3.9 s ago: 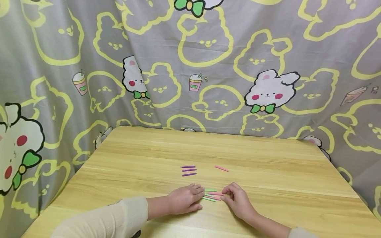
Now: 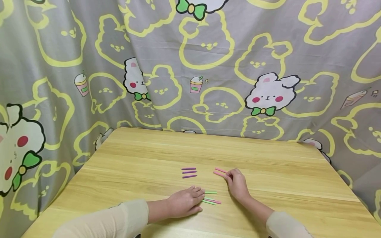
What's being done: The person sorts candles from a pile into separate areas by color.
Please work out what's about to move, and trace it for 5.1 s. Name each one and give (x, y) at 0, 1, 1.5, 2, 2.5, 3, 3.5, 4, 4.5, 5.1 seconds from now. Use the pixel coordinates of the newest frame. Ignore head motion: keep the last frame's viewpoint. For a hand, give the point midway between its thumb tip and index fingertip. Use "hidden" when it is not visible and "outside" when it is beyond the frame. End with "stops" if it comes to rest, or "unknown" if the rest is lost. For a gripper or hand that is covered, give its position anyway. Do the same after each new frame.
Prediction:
right hand: (226, 178) (226, 179) (227, 176) (226, 180) (224, 188) (223, 196) (219, 204) stops

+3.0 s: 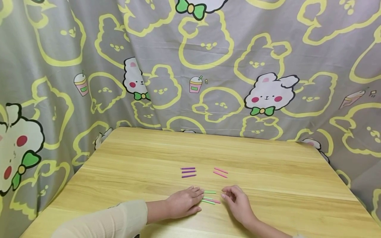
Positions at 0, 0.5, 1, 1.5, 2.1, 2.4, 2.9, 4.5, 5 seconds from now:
pink candle: (213, 201) (213, 201) (213, 201) (212, 201) (214, 201) (218, 198) (219, 191) (219, 176) (219, 177)
right hand: (223, 196) (218, 203) (218, 205) (218, 205) (220, 204) (225, 201) (226, 196) (225, 181) (225, 182)

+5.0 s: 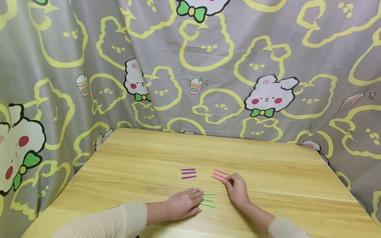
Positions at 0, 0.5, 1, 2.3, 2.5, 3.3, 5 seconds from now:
green candle: (208, 194) (208, 194) (208, 194) (208, 194) (208, 194) (207, 194) (207, 184)
right hand: (225, 183) (225, 183) (225, 183) (218, 193) (216, 195) (216, 197) (216, 187)

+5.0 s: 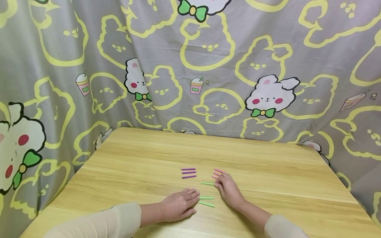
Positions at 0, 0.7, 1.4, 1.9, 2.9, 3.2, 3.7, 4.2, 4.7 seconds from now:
green candle: (207, 198) (207, 198) (207, 198) (206, 198) (207, 195) (206, 195) (207, 192) (208, 189) (207, 188)
left hand: (198, 206) (198, 206) (197, 197) (198, 199) (200, 197) (200, 197) (200, 193) stops
right hand: (216, 187) (215, 187) (212, 198) (214, 215) (214, 216) unknown

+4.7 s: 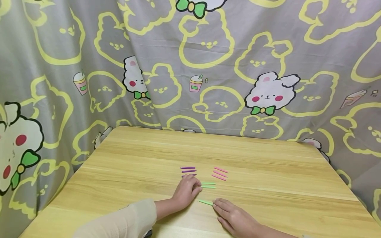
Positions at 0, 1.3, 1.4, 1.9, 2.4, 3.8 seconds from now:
green candle: (207, 202) (207, 202) (207, 203) (207, 202) (207, 200) (209, 192)
left hand: (201, 190) (201, 204) (201, 204) (200, 204) (201, 202) (204, 194)
right hand: (214, 214) (215, 213) (215, 213) (219, 199) (220, 194) (220, 193)

